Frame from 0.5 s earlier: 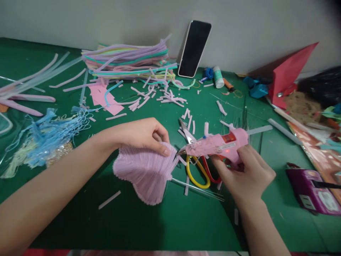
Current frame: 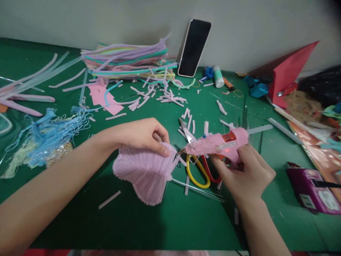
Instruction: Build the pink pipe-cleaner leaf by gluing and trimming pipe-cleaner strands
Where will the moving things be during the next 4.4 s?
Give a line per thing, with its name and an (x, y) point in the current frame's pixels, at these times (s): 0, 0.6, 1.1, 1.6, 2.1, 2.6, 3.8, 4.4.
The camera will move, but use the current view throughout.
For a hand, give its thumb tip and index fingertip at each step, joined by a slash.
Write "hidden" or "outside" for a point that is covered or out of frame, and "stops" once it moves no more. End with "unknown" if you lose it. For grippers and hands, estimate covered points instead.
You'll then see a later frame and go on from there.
pink pipe-cleaner leaf: (147, 169) (146, 169) (144, 171) (147, 177) (147, 182) (149, 185) (149, 181) (152, 188)
pink hot glue gun: (222, 145) (222, 146) (226, 127) (230, 129) stops
left hand: (170, 157)/(166, 153) (170, 156)/(166, 152) (170, 157)/(168, 155) (174, 163)/(172, 159) (175, 167)/(172, 165) (180, 169)/(176, 167) (180, 166)/(174, 162) (186, 164)/(179, 163)
right hand: (219, 152)/(236, 170) (219, 155)/(236, 172) (219, 136)/(231, 137) (186, 154)/(184, 157) (184, 154)/(183, 158) (186, 155)/(183, 159) (230, 165)/(249, 151) (181, 172)/(183, 168)

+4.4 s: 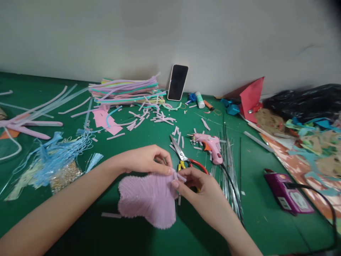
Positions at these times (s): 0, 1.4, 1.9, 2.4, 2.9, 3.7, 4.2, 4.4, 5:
pink pipe-cleaner leaf: (149, 197) (148, 196) (148, 197) (146, 199) (145, 200) (148, 198) (150, 195) (150, 195) (157, 145)
left hand: (175, 174)/(170, 174) (173, 172)/(171, 174) (172, 174)/(168, 175) (174, 178)/(173, 179) (171, 180)/(170, 179) (172, 177)/(171, 176) (174, 172)/(171, 174) (175, 176)/(175, 171) (174, 163)/(175, 185)
right hand: (172, 181)/(175, 179) (171, 173)/(171, 177) (174, 181)/(172, 175) (177, 177)/(177, 182) (181, 178)/(179, 178) (175, 180)/(172, 177) (178, 180)/(187, 170) (181, 177)/(180, 175) (210, 161)/(194, 169)

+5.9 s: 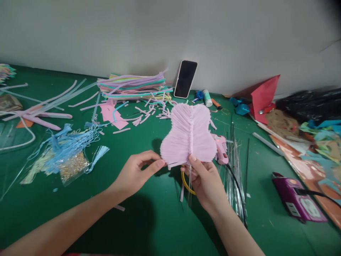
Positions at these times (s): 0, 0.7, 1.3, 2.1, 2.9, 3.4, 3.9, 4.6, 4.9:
pink pipe-cleaner leaf: (190, 135) (191, 140) (189, 140) (183, 144) (189, 142) (198, 139) (147, 178) (142, 201) (144, 202)
left hand: (164, 161)/(164, 169) (165, 158)/(165, 162) (168, 163)/(171, 161) (163, 166)/(164, 166) (157, 152)/(156, 150) (163, 154)/(162, 160) (137, 132)/(154, 147) (160, 180)/(165, 180) (163, 178)/(164, 180)
right hand: (188, 156)/(188, 156) (186, 158)/(188, 150) (184, 160)/(188, 152) (183, 162)/(183, 154) (184, 158)/(185, 154) (186, 160)/(189, 153) (178, 178)/(170, 181) (171, 174)/(167, 173) (172, 173)/(174, 179)

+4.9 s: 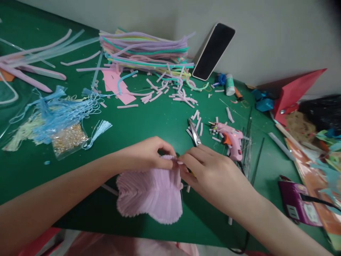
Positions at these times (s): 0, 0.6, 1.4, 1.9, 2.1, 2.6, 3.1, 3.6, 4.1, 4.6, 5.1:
pink pipe-cleaner leaf: (151, 190) (149, 192) (153, 195) (158, 191) (158, 192) (158, 196) (158, 196) (157, 195) (153, 195) (151, 196) (148, 193)
left hand: (174, 167)/(175, 169) (170, 165)/(172, 167) (180, 170)/(176, 172) (183, 164)/(178, 168) (182, 163)/(175, 168) (181, 168)/(173, 169) (177, 169)/(172, 166) (177, 160)/(171, 163) stops
right hand: (185, 163)/(186, 170) (186, 163)/(183, 170) (179, 172)/(181, 169) (182, 166)/(181, 164) (182, 165)/(180, 166) (180, 168)/(177, 169) (182, 164)/(177, 170) (180, 163)/(177, 166) (180, 171)/(176, 172) (179, 174)/(175, 173) (176, 174)/(176, 173)

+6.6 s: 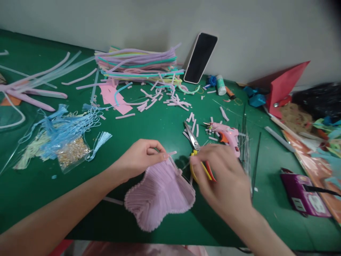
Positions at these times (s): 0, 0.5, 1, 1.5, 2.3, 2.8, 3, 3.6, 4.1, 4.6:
pink pipe-cleaner leaf: (158, 191) (157, 190) (157, 190) (157, 193) (149, 193) (144, 153) (139, 142) (136, 141) (144, 148) (180, 117)
left hand: (171, 155)/(165, 160) (171, 154)/(164, 159) (170, 155)/(164, 159) (172, 160)/(166, 161) (168, 162)/(167, 163) (160, 138)/(163, 134) (155, 139)/(152, 142) (157, 138)/(156, 143) (152, 134)/(151, 144) (150, 127)/(153, 132)
right hand: (198, 161)/(194, 167) (227, 144)/(221, 149) (255, 149)/(232, 156) (218, 159)/(213, 155) (184, 169)/(176, 166) (163, 172)/(162, 156) (153, 175)/(159, 156) (167, 138)/(167, 129) (157, 146)/(161, 153) (201, 125)/(200, 130)

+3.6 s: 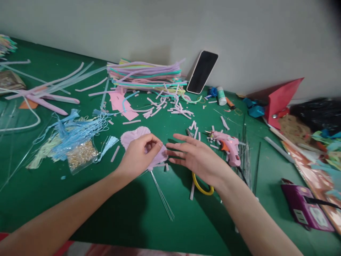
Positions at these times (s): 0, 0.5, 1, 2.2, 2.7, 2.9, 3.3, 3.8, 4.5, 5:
pink pipe-cleaner leaf: (143, 146) (150, 153) (185, 126) (160, 118) (164, 118) (163, 117) (165, 121) (172, 127) (169, 125) (167, 122)
left hand: (162, 144)/(161, 148) (159, 141)/(158, 149) (158, 134)/(159, 138) (158, 130)/(158, 131) (161, 132)/(161, 132) (162, 133)/(162, 131) (163, 135)/(163, 133) (165, 139)/(166, 138) (161, 136)/(163, 136) (162, 135)/(162, 135)
right hand: (172, 145)/(171, 136) (163, 152)/(165, 158) (204, 134)/(203, 138) (207, 168)/(202, 177) (175, 212)/(176, 215) (220, 171)/(220, 203) (207, 157)/(199, 174) (198, 140)/(193, 144) (220, 142)/(223, 167) (219, 144)/(229, 150)

